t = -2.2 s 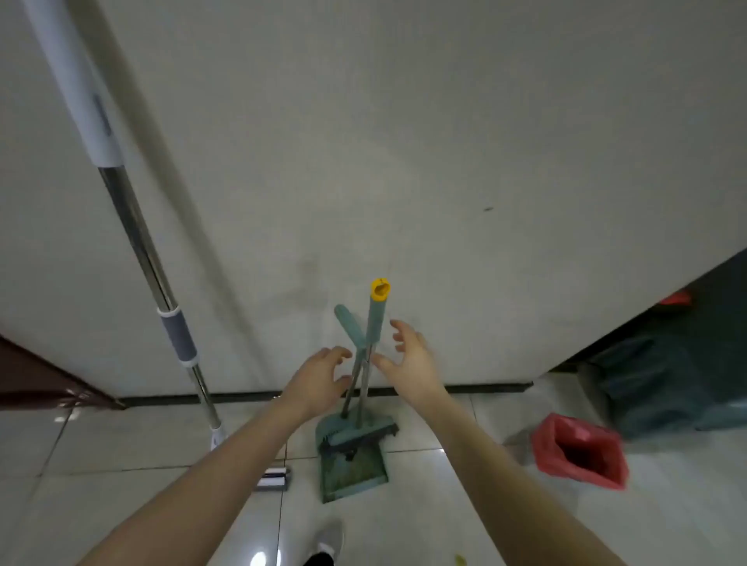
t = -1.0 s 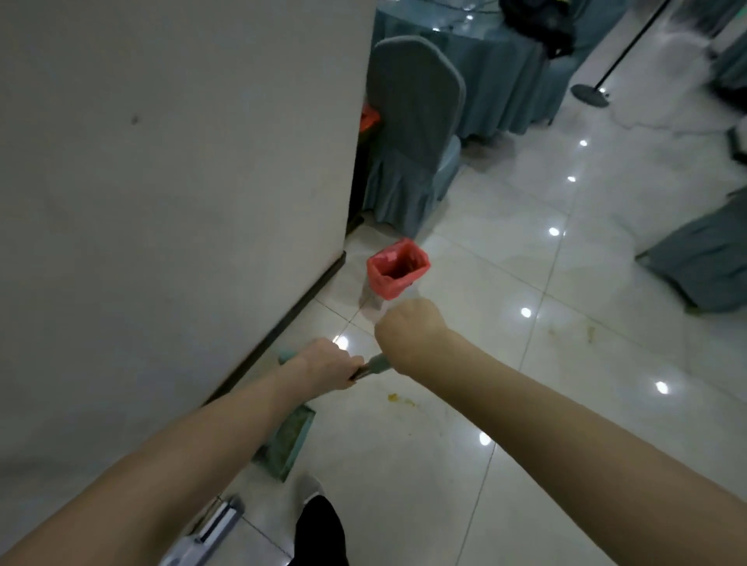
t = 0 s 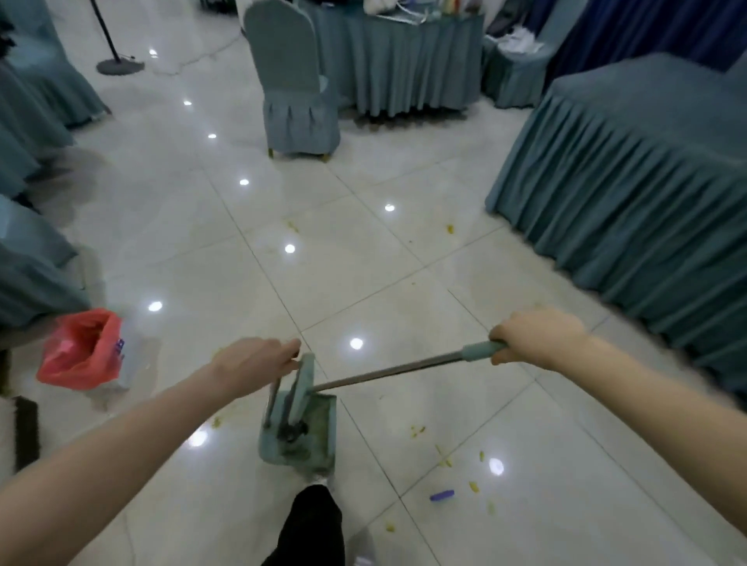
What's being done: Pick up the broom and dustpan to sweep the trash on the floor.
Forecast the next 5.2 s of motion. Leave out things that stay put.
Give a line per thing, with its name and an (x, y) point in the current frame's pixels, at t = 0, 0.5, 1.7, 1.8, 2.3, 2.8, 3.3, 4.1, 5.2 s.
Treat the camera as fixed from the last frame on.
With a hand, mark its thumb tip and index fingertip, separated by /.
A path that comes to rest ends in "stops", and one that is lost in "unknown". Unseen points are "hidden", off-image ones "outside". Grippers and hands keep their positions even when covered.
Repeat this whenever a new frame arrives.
green broom: (379, 375) (413, 347) (543, 534) (551, 526) (460, 337) (361, 238) (399, 215) (479, 281) (392, 167)
green long-handled dustpan: (298, 427) (333, 358) (363, 408) (367, 403) (330, 314) (292, 234) (340, 189) (406, 193) (343, 149)
small blue plastic stick: (441, 495) (441, 495) (480, 526) (483, 529) (507, 554) stops
left hand: (299, 358)/(288, 349) (317, 314)/(311, 307) (359, 340)/(352, 334) (356, 333)/(349, 325) (311, 253)/(305, 247) (272, 196)/(262, 193) (322, 158)/(315, 154) (412, 147)/(407, 143) (348, 121)/(346, 120)
right hand: (488, 356)/(498, 346) (470, 356)/(485, 362) outside outside (504, 352)/(505, 355) (395, 231)/(392, 235) (442, 201)/(436, 208) (502, 279)/(500, 288) (407, 159)/(406, 165)

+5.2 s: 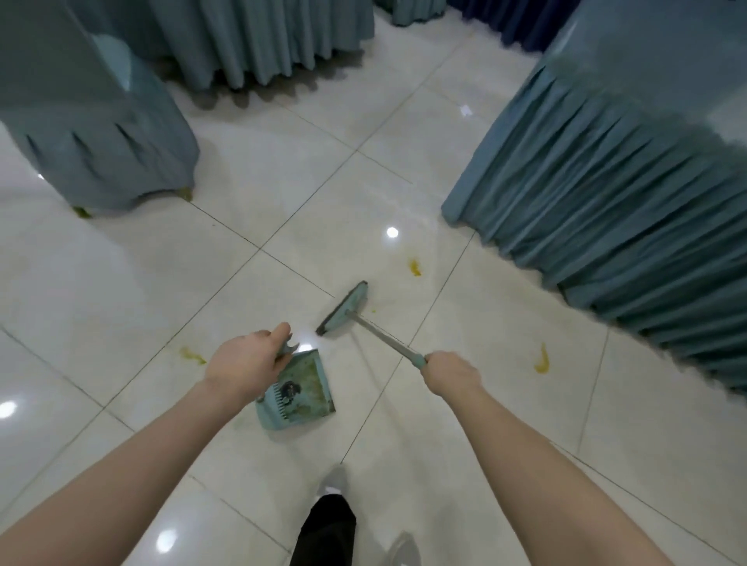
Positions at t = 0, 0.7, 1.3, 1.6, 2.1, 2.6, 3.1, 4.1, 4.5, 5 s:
green broom: (382, 335) (609, 556) outside outside outside outside outside outside outside outside
green long-handled dustpan: (294, 391) (473, 471) outside outside outside outside outside outside outside outside
left hand: (291, 348)/(281, 336) (490, 417)/(483, 399) outside/(671, 565) outside outside outside outside outside outside outside
right hand: (436, 369)/(431, 369) outside outside outside outside outside outside outside outside outside

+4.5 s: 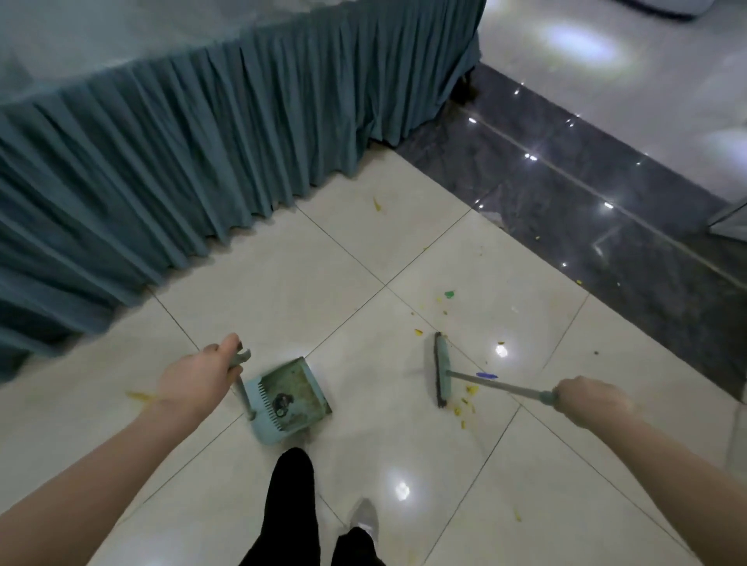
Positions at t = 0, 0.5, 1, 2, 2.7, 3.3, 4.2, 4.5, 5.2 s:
green broom: (490, 384) (354, 282) (396, 248) (462, 194) (476, 160) (510, 216) (508, 111) (534, 123) (545, 201)
green long-handled dustpan: (286, 400) (261, 304) (299, 239) (374, 140) (422, 120) (458, 123) (469, 81) (497, 84) (534, 111)
left hand: (239, 364)/(229, 355) (236, 270)/(228, 260) (282, 202)/(277, 191) (372, 113)/(372, 107) (415, 94)/(413, 87) (457, 100)/(460, 93) (467, 60)/(467, 50) (494, 65)/(493, 57) (544, 91)/(548, 85)
right hand: (561, 401)/(563, 403) (412, 296)/(417, 303) (442, 259)/(448, 269) (490, 205)/(498, 224) (498, 174)/(498, 185) (528, 229)/(529, 238) (529, 125)/(528, 132) (554, 139)/(549, 145) (549, 206)/(544, 219)

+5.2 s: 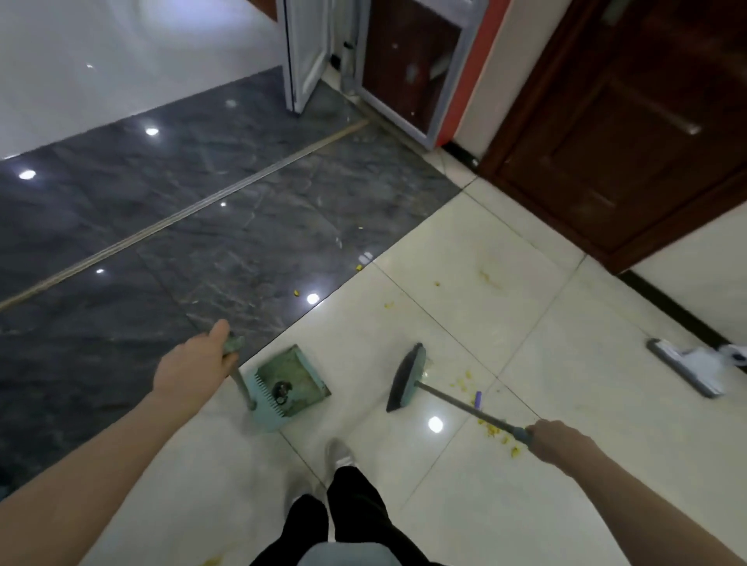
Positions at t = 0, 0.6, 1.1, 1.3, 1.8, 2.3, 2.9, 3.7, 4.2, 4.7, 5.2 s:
green broom: (461, 405) (417, 358) (317, 251) (343, 236) (451, 253) (500, 312) (403, 188) (443, 209) (576, 319) (587, 345) (504, 311)
green long-handled dustpan: (285, 387) (264, 368) (246, 287) (263, 255) (352, 222) (384, 210) (321, 168) (360, 156) (469, 208) (519, 229) (479, 213)
left hand: (234, 353)/(216, 338) (220, 327)/(204, 312) (196, 267)/(180, 257) (229, 234)/(215, 223) (318, 186)/(312, 171) (367, 169)/(366, 156) (315, 136)/(316, 125) (357, 126)/(359, 116) (468, 168)/(472, 159) (521, 194)/(527, 182) (494, 194)/(500, 186)
right hand: (526, 436)/(531, 439) (467, 374)/(483, 389) (372, 258)/(362, 258) (397, 237)/(388, 241) (495, 277)/(489, 283) (539, 338)/(544, 351) (428, 205)/(434, 222) (477, 236)/(475, 245) (621, 352)/(620, 361) (613, 398)/(605, 404) (533, 355)/(534, 366)

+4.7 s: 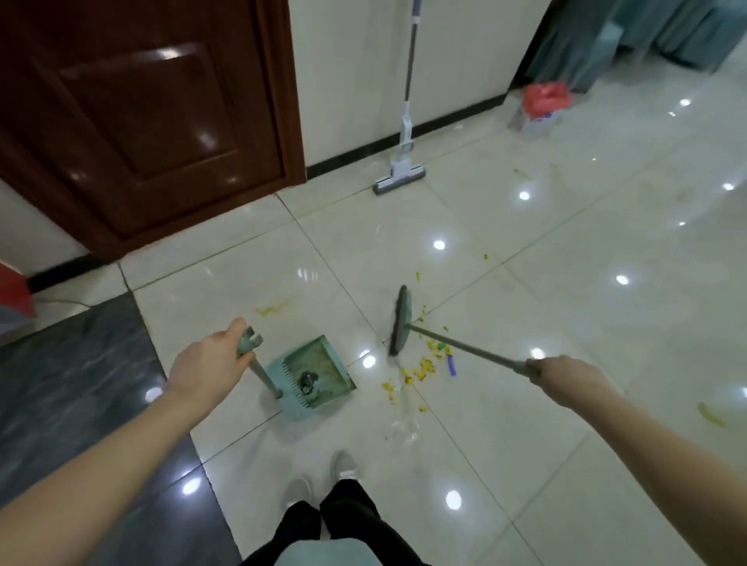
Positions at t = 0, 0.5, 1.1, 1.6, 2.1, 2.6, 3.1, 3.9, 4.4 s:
green broom: (458, 344) (412, 433) (507, 396) (564, 314) (595, 308) (629, 233) (603, 212) (552, 195) (516, 207)
green long-handled dustpan: (308, 377) (260, 424) (364, 417) (433, 399) (451, 347) (501, 281) (516, 262) (508, 261) (515, 250)
small blue plastic stick: (451, 364) (451, 364) (451, 364) (487, 296) (498, 262) stops
small green scrap: (441, 347) (441, 347) (441, 347) (486, 303) (501, 277) stops
pile of yellow scraps: (423, 368) (423, 368) (423, 368) (533, 303) (469, 303) stops
left hand: (252, 352)/(237, 338) (232, 387)/(222, 373) (315, 394)/(302, 383) (386, 379)/(375, 370) (420, 326)/(409, 318) (462, 279)/(457, 271) (474, 263)/(476, 251) (484, 260)/(474, 258) (496, 256)/(487, 254)
right hand: (533, 370)/(528, 370) (498, 453)/(496, 442) (591, 384)/(572, 380) (624, 316)/(606, 318) (687, 322)/(686, 326) (680, 237)/(672, 240) (633, 222)/(624, 227) (606, 192)/(589, 197) (560, 216)/(549, 219)

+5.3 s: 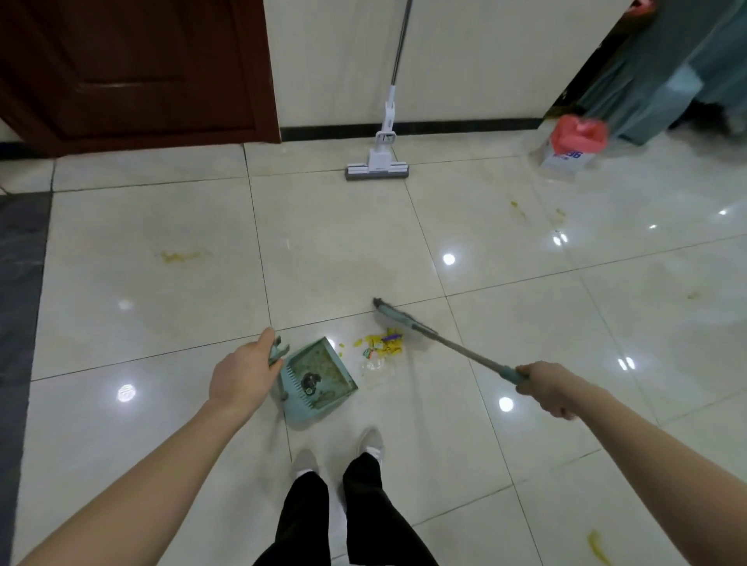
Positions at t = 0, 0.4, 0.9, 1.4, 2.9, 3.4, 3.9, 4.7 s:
green broom: (453, 345) (441, 372) (400, 393) (410, 381) (362, 427) (401, 442) (423, 462) (266, 449)
green long-handled dustpan: (314, 380) (329, 379) (319, 390) (296, 413) (256, 441) (278, 475) outside outside
clear plastic wrapper: (375, 365) (375, 365) (338, 405) (321, 404) hidden hidden (249, 380) (249, 380)
pile of yellow scraps: (383, 345) (389, 342) (317, 384) (289, 409) (249, 436) (273, 471) outside outside
left hand: (280, 356)/(268, 345) (293, 365)/(284, 356) (289, 370)/(279, 360) (258, 396)/(247, 388) (216, 422)/(201, 413) (211, 477)/(189, 473) outside outside
right hand: (525, 384)/(522, 383) (469, 408)/(476, 417) (475, 416)/(457, 418) (475, 417)/(464, 416) (438, 453)/(424, 442) (485, 460)/(473, 451) (501, 480)/(484, 470) (323, 462)/(328, 463)

